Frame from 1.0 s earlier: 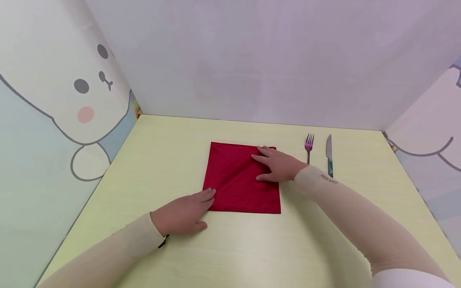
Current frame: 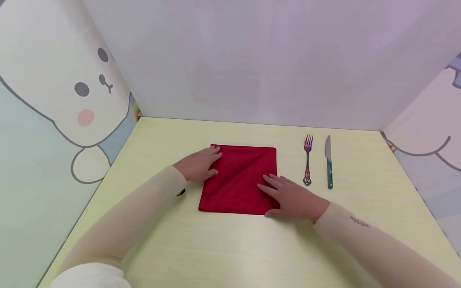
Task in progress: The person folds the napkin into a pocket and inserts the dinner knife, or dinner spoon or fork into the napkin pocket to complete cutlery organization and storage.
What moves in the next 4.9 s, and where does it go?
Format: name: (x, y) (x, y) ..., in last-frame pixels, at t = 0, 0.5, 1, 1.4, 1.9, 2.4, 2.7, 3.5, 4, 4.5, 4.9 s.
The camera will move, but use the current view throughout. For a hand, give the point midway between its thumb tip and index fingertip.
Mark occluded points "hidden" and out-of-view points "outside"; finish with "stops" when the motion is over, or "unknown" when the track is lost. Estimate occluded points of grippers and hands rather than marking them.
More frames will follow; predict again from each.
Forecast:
right hand: (263, 203) (271, 214) (272, 212) (273, 207) (252, 217) (252, 220) (253, 220) (277, 217) stops

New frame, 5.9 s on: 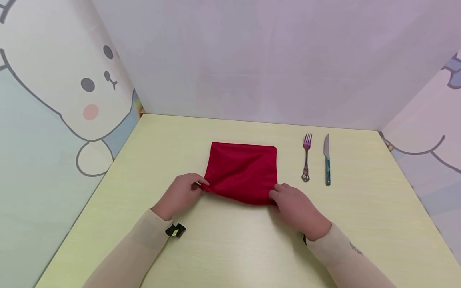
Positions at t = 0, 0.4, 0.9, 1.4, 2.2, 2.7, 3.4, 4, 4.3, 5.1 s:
red cloth napkin: (241, 174) (241, 172) (242, 167) (242, 166) (243, 164) stops
left hand: (205, 191) (204, 191) (206, 175) (210, 172) (211, 166) (210, 162) (208, 170) (211, 169) (211, 168) (212, 172)
right hand: (275, 208) (278, 201) (278, 184) (279, 179) (276, 171) (275, 171) (275, 171) (242, 184) (226, 198) (254, 196)

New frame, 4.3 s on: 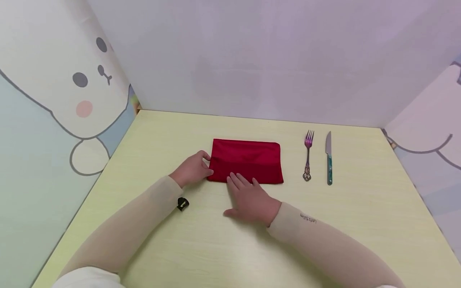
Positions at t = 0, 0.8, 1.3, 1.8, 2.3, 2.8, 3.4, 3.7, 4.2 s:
left hand: (210, 167) (211, 172) (212, 175) (212, 183) (213, 181) (215, 177) (217, 154) (218, 136) unknown
right hand: (225, 198) (254, 196) (258, 189) unknown

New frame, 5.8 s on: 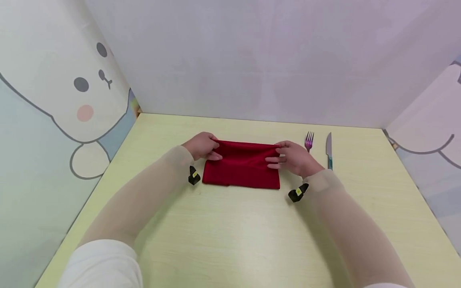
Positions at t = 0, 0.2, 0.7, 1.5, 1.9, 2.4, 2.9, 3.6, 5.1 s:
red cloth napkin: (243, 165) (243, 167) (242, 167) (241, 172) stops
left hand: (219, 145) (219, 148) (218, 153) (212, 172) (210, 174) (209, 179) (208, 180) (209, 179) (208, 184)
right hand: (277, 148) (277, 149) (275, 156) (268, 172) (273, 178) (274, 181) (275, 184) (251, 181) (225, 184)

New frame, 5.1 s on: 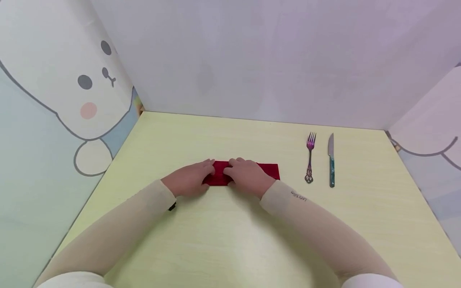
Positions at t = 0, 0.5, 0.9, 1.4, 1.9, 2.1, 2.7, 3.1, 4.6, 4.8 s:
left hand: (209, 183) (205, 182) (202, 182) (203, 180) (211, 180) (214, 180) (207, 178) (207, 177) (208, 174) (210, 174)
right hand: (227, 183) (225, 185) (222, 182) (225, 174) (228, 167) (228, 167) (225, 172) (222, 177) (216, 190) (219, 191)

